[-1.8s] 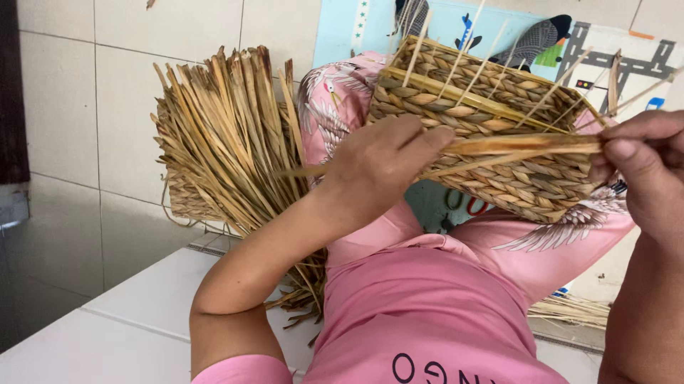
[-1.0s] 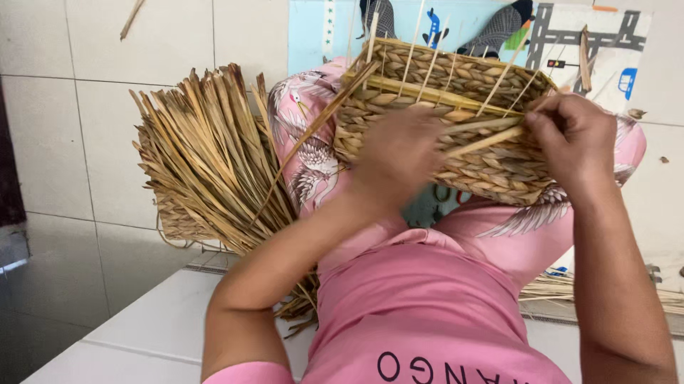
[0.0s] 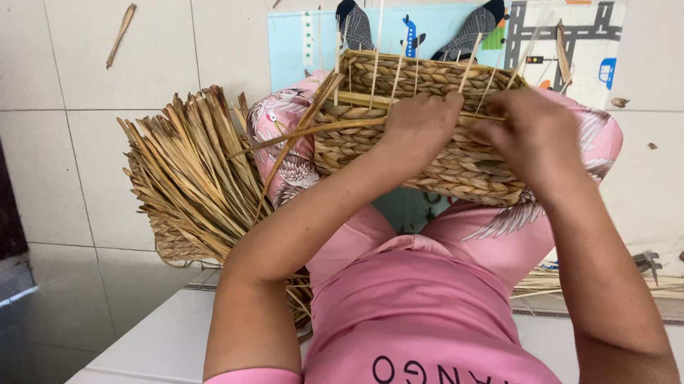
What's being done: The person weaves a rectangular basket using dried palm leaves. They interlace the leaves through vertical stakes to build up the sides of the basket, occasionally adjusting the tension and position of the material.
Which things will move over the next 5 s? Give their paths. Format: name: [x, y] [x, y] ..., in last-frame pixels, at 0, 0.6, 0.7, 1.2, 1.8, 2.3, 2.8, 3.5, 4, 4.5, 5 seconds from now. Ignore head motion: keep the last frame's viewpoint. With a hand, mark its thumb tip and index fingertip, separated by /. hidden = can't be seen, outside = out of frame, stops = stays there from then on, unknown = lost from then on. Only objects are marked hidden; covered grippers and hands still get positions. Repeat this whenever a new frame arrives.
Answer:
rectangular woven basket: [425, 128] [424, 130] [425, 126] [422, 124] [424, 126] [423, 126] [423, 128] [430, 128] [425, 129] [425, 106] [425, 112]
dried palm leaf strip: [342, 126] [360, 57] [350, 102] [326, 126] [323, 132] [311, 175] [317, 170] [359, 95] [352, 91] outside [315, 35]
left hand: [442, 119]/[444, 108] [467, 142]/[470, 137] [465, 140]/[465, 132] [431, 130]/[434, 123] [431, 137]/[436, 124] [435, 128]/[432, 113] [415, 146]/[416, 123] [414, 140]/[417, 130] [429, 125]/[437, 119] [428, 108]/[429, 105] [418, 126]/[430, 129]
right hand: [480, 121]/[491, 109] [477, 126]/[484, 119] [470, 123]/[472, 117] [474, 114]/[472, 106] [457, 118]/[458, 113] [449, 125]/[450, 116] [455, 111]/[453, 105] [435, 121]/[440, 114] [441, 126]/[450, 115] [430, 133]/[439, 128] [424, 129]/[426, 120]

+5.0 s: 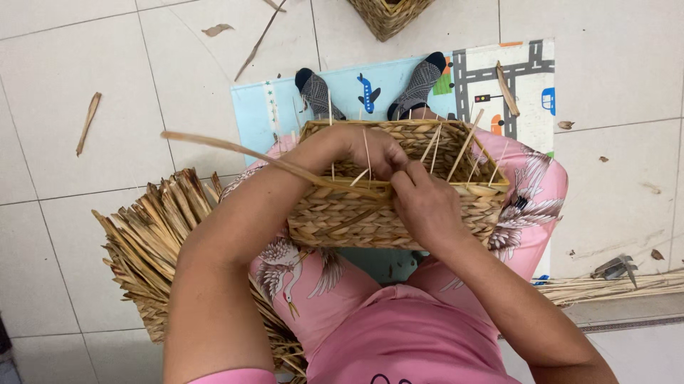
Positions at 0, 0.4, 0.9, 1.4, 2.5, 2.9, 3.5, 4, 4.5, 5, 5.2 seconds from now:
rectangular woven basket: [395, 183] [395, 181] [392, 184] [395, 181] [402, 191] [401, 201] [404, 217] [404, 205] [407, 203] stops
dried palm leaf strip: [278, 163] [290, 179] [413, 227] [369, 221] [366, 263] [365, 279] [365, 279] [365, 279] [278, 256] [282, 248] [280, 244]
dried palm leaf strip: hidden hidden hidden hidden hidden hidden [278, 187] [386, 297] [312, 265] stops
left hand: [392, 183]/[404, 182] [390, 179]/[399, 175] [369, 155]/[360, 157] [360, 150]/[350, 149] [410, 145]/[397, 160] [333, 121]/[338, 117] [274, 186]/[274, 189] [394, 294]/[390, 284] [403, 200]/[402, 191] [407, 190]/[402, 187] [415, 187]/[405, 182]
right hand: [398, 192]/[398, 185] [392, 198]/[395, 190] [395, 203]/[394, 190] [404, 209]/[396, 170] [373, 203]/[371, 188] [409, 209]/[407, 191] [355, 328]/[323, 317] [411, 210]/[404, 200] [435, 173]/[431, 177] [434, 183]/[433, 181] [433, 208]/[429, 195]

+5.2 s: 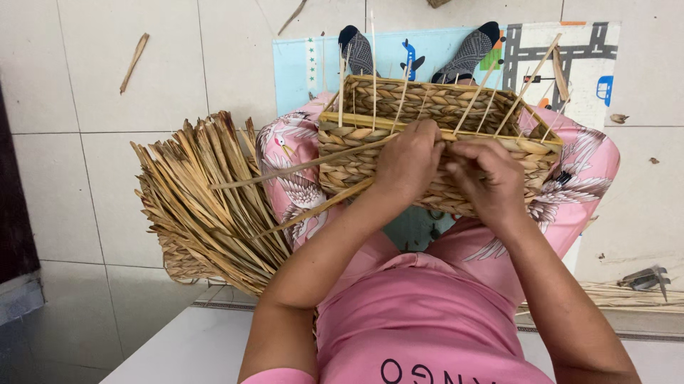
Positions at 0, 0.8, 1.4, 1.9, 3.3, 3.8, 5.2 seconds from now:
dried palm leaf strip: [308, 164] [280, 171] [284, 208] [392, 148] [305, 73] [358, 66] [277, 136]
dried palm leaf strip: [337, 198] [277, 153] [353, 79] [310, 118] [296, 115] [293, 121] [405, 143]
left hand: [442, 144]/[432, 138] [387, 144]/[387, 135] [407, 140]/[411, 135] [392, 133]/[393, 130] [381, 135]/[381, 127] [352, 154]/[354, 147] [384, 157]/[376, 135]
right hand: [457, 165]/[455, 150] [412, 146]/[413, 132] [428, 149]/[428, 140] [418, 134]/[413, 126] [406, 139]/[402, 121] [403, 123]/[410, 118] [409, 113]/[408, 108]

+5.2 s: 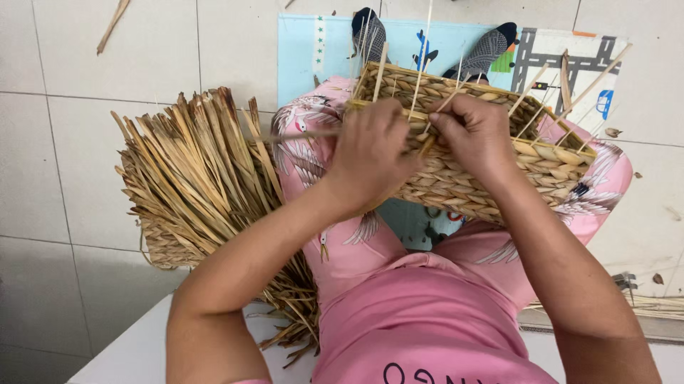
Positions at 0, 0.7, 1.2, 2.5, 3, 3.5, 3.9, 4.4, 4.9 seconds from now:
rectangular woven basket: [465, 144] [470, 145] [467, 142] [466, 145] [459, 143] [459, 141] [456, 141] [462, 142] [467, 158]
dried palm leaf strip: [310, 135] [308, 122] [373, 100] hidden [273, 116] [311, 64] [310, 82] [367, 150] [383, 229]
dried palm leaf strip: [425, 146] [336, 89] hidden [300, 136] [264, 146] [265, 141] [272, 124] [281, 105] [285, 211]
left hand: [407, 162]/[401, 137] [395, 142]/[399, 133] [397, 115]/[406, 125] [392, 146]/[394, 136] [375, 113]/[376, 106] [364, 133]/[363, 128] [393, 113]/[390, 105] [366, 102]/[357, 80] [376, 188]/[361, 162]
right hand: [434, 115]/[432, 109] [409, 120]/[414, 113] [420, 120]/[427, 114] [416, 111]/[413, 109] [425, 99]/[430, 97] [399, 114]/[401, 109] [405, 115]/[407, 111] [398, 118]/[402, 115] [417, 178]/[419, 174]

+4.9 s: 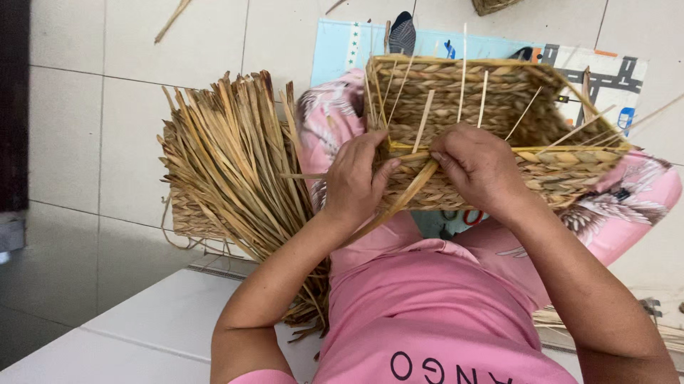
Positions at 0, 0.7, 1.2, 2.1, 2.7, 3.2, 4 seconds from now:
rectangular woven basket: [486, 137] [520, 154] [522, 160] [510, 150] stops
dried palm leaf strip: [401, 203] [447, 176] [420, 160] [409, 72] [421, 207] [391, 211] [309, 142]
dried palm leaf strip: [310, 176] [327, 198] hidden hidden hidden hidden hidden
left hand: [397, 162]/[385, 137] [438, 197]/[428, 180] [403, 163]/[396, 154] [438, 146]/[447, 129] [423, 179]/[426, 168] [409, 158]/[402, 144] [403, 146]/[400, 136]
right hand: [437, 156]/[439, 152] [454, 146]/[458, 143] [468, 146]/[477, 138] [451, 157]/[454, 150] [441, 151]/[445, 144] [444, 161]/[437, 150] [438, 148]/[443, 140]

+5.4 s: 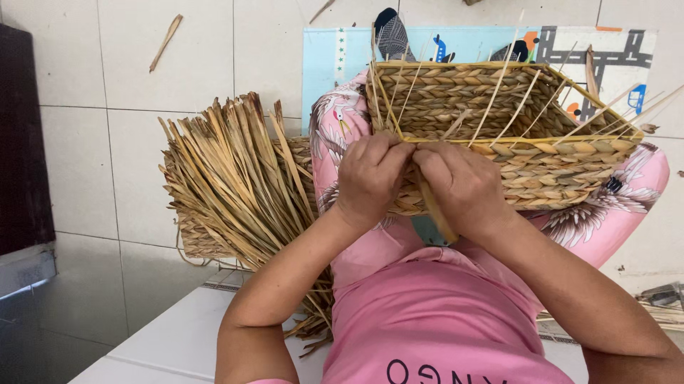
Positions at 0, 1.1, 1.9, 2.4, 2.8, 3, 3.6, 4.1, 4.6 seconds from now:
rectangular woven basket: [497, 139] [491, 132] [486, 131] [488, 131] [486, 130] [488, 132] [479, 126] [456, 128] [456, 128]
dried palm leaf strip: [433, 208] [407, 206] [382, 190] stops
dried palm leaf strip: hidden hidden hidden [449, 176] [449, 176] [427, 169] [376, 152] [338, 140] [365, 120]
left hand: [406, 155]/[407, 147] [409, 169]/[413, 153] [391, 143]/[391, 131] [381, 144]/[384, 132] [386, 145]/[389, 132] [383, 148]/[387, 134] [378, 148]/[374, 130] [334, 138]/[348, 131] [277, 149]/[285, 153]
right hand: [420, 165]/[422, 155] [475, 75]/[482, 60] [419, 141]/[418, 137] [404, 142]/[412, 150] [406, 146]/[408, 152] [402, 146]/[409, 150] [412, 135]/[407, 140] [536, 93]/[541, 90] [481, 150]/[486, 151]

